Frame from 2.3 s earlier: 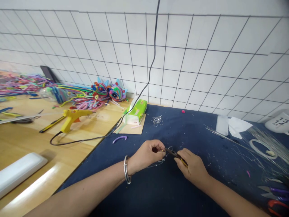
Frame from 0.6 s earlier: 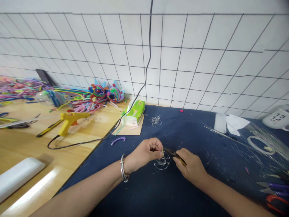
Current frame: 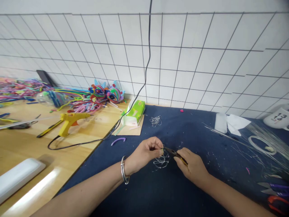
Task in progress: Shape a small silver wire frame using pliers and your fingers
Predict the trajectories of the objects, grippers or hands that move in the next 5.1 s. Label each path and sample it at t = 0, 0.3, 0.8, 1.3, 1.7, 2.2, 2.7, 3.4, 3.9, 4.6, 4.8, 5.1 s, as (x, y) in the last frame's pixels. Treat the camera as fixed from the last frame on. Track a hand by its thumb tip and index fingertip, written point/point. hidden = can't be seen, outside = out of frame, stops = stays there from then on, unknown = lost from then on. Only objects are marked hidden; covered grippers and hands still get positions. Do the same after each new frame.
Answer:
small silver wire frame: (161, 159) (159, 159) (159, 160) (159, 161) (161, 162) (160, 160) (159, 160) (160, 161) (159, 161) (158, 159) (157, 157) (156, 155)

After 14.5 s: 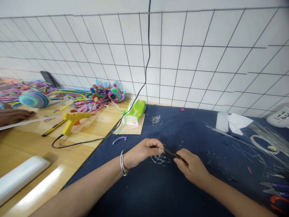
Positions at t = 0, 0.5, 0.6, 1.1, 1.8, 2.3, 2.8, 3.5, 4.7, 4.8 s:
small silver wire frame: (159, 157) (158, 158) (158, 158) (158, 157) (159, 156) (157, 158) (156, 161) (156, 162) (158, 160) (158, 160)
yellow-handled pliers: (178, 157) (178, 157) (178, 157) (177, 157) (177, 157) (177, 158) (177, 160) (177, 161) (186, 145) (189, 144)
left hand: (164, 151)/(163, 152) (163, 153)/(162, 155) (162, 152)/(162, 155) (162, 151)/(162, 153) (162, 150)/(162, 153) (162, 153)/(162, 156) (163, 156)/(162, 159) (163, 157)/(162, 160) (160, 157)/(165, 151) (160, 155)/(165, 151)
right hand: (177, 160)/(178, 162) (177, 161)/(178, 159) (178, 160)/(178, 158) (178, 160)/(179, 159) (179, 160)/(178, 159) (179, 161)/(179, 162) (178, 163)/(178, 163) (178, 163)/(178, 163) (185, 147)/(188, 145) (188, 145)/(190, 143)

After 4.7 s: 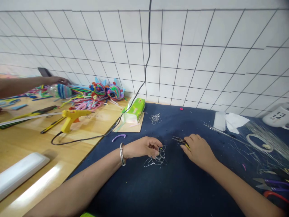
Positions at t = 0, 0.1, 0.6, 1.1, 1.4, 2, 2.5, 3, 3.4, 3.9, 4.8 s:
small silver wire frame: (157, 156) (157, 157) (157, 157) (158, 160) (163, 160) (167, 156) (168, 158) (167, 157) (167, 157) (168, 165) (167, 166)
yellow-handled pliers: (184, 143) (187, 142) (193, 139) (194, 141) stops
left hand: (159, 154)/(163, 148) (159, 152)/(163, 148) (156, 155)/(164, 151) (156, 157)/(166, 150) (161, 158)/(169, 150) (162, 153)/(166, 145) (165, 160)/(166, 149) (163, 157)/(166, 150) (162, 157)/(166, 150) (166, 160)/(168, 157) (158, 159)/(165, 158)
right hand: (184, 145)/(186, 143) (186, 143)/(188, 141) (192, 142)/(193, 138) (185, 145)/(185, 137) (173, 161)/(168, 150) (174, 157)/(172, 153) (174, 161)/(172, 154) (171, 163)/(169, 152) (173, 158)/(171, 154) (175, 157)/(172, 155) (172, 160)/(169, 159)

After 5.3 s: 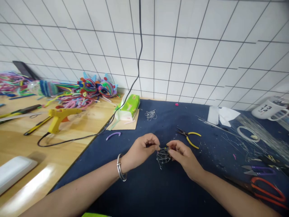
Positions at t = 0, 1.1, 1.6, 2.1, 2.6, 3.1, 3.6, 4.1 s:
left hand: (158, 146)/(159, 146) (164, 154)/(164, 149) (161, 149)/(162, 152) (162, 148)/(162, 149) (162, 156)/(163, 149) (158, 149)/(159, 145) (158, 146)/(161, 146) (160, 150)/(161, 149)
right hand: (171, 151)/(168, 147) (172, 153)/(171, 152) (169, 155)/(167, 153) (167, 159)/(168, 157) (169, 154)/(170, 153) (165, 157)/(167, 154) (170, 151)/(170, 148) (168, 154)/(164, 147)

